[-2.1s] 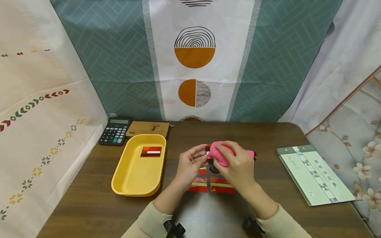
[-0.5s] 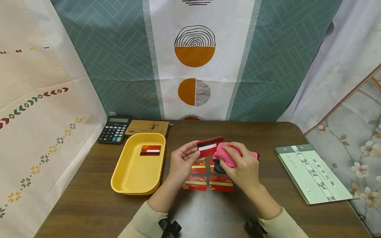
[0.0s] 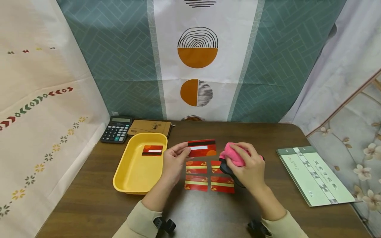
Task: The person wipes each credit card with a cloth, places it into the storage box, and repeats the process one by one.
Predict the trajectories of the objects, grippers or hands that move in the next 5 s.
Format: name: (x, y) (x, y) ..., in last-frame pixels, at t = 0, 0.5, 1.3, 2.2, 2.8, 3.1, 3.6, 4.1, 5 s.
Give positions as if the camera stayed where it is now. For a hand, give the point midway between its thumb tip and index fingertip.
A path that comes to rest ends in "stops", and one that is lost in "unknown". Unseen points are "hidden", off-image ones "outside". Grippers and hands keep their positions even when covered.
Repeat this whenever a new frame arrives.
red credit card: (202, 148) (185, 141) (156, 135) (152, 147) (154, 151) stops
left hand: (189, 147) (171, 139) (143, 135) (141, 145) (143, 147) (144, 146) (155, 140) (178, 146) (197, 163)
right hand: (228, 152) (234, 149) (235, 149) (233, 151) (232, 152) (233, 152) (234, 150) stops

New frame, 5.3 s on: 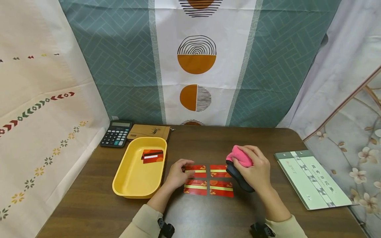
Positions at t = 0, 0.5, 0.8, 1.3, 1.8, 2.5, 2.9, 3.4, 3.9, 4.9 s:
pink and black cloth: (239, 163) (237, 162) (235, 163) (234, 163) (233, 163) (229, 164) (224, 162) (219, 161) (222, 160) (225, 157)
red credit card: (196, 171) (195, 170) (195, 169) (193, 168) (198, 170) (205, 159) (210, 161) stops
left hand: (193, 168) (191, 169) (190, 170) (189, 169) (190, 165) (195, 158) (202, 159) (207, 162) (203, 159) (203, 160)
right hand: (234, 153) (232, 154) (230, 154) (229, 155) (228, 156) (223, 157) (216, 158) (212, 155) (215, 156) (220, 151)

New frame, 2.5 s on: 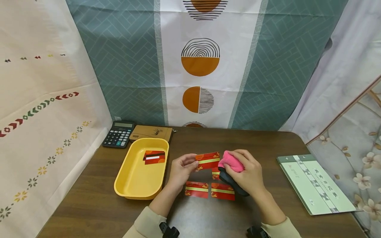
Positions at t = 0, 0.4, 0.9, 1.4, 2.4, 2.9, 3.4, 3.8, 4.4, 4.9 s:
pink and black cloth: (232, 167) (226, 165) (221, 163) (224, 162) (227, 159) (232, 159) (237, 160) (248, 160) (240, 158) (232, 156)
red credit card: (207, 161) (212, 163) (211, 164) (211, 163) (213, 164) (214, 166) (213, 165) (217, 163) (213, 157) (218, 162)
left hand: (197, 160) (204, 161) (209, 164) (205, 161) (205, 162) (206, 163) (202, 161) (204, 160) (202, 159) (211, 164)
right hand: (226, 160) (218, 160) (215, 157) (218, 158) (223, 153) (225, 153) (232, 152) (246, 150) (238, 149) (226, 149)

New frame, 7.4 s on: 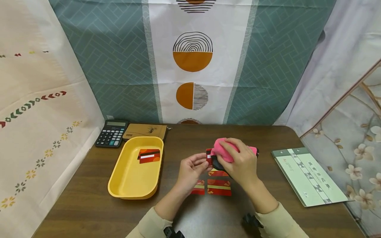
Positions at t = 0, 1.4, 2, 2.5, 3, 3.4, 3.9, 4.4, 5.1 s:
pink and black cloth: (224, 153) (223, 156) (237, 152) (237, 152) (235, 153) (237, 153) (236, 154) (237, 155) (243, 157)
red credit card: (211, 157) (209, 156) (199, 153) (172, 140) (147, 139) (148, 149) (150, 154) (150, 157) (149, 157)
left hand: (208, 160) (207, 157) (186, 152) (160, 142) (135, 141) (136, 149) (138, 154) (139, 151) (184, 156)
right hand: (217, 148) (218, 149) (232, 143) (234, 143) (232, 144) (233, 145) (232, 146) (234, 147) (240, 148)

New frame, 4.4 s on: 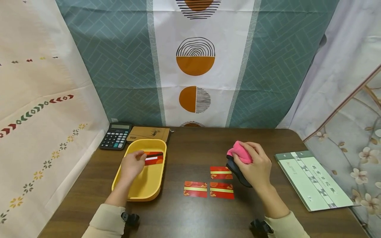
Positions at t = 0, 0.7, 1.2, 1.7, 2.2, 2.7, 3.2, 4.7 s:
pink and black cloth: (239, 157) (245, 159) (244, 159) (243, 159) (244, 160) (244, 160) (242, 160) (228, 154)
red credit card: (221, 173) (221, 173) (221, 173) (221, 173) (219, 172) (213, 170) (207, 170) (212, 160)
left hand: (143, 153) (186, 158) (205, 168) (212, 169) (214, 171) (209, 170) (204, 170) (210, 157)
right hand: (236, 149) (242, 150) (241, 150) (240, 151) (240, 150) (240, 151) (238, 151) (220, 148)

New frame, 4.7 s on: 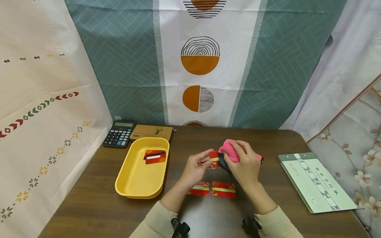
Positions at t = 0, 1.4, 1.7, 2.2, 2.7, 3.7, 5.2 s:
pink and black cloth: (231, 153) (234, 154) (232, 158) (233, 158) (233, 157) (226, 163) (239, 165)
red credit card: (216, 159) (220, 159) (220, 158) (219, 158) (219, 158) (216, 159) (206, 152)
left hand: (213, 156) (217, 156) (217, 155) (216, 155) (215, 156) (216, 159) (196, 151)
right hand: (223, 148) (231, 145) (230, 151) (229, 150) (223, 156) (222, 158) (235, 160)

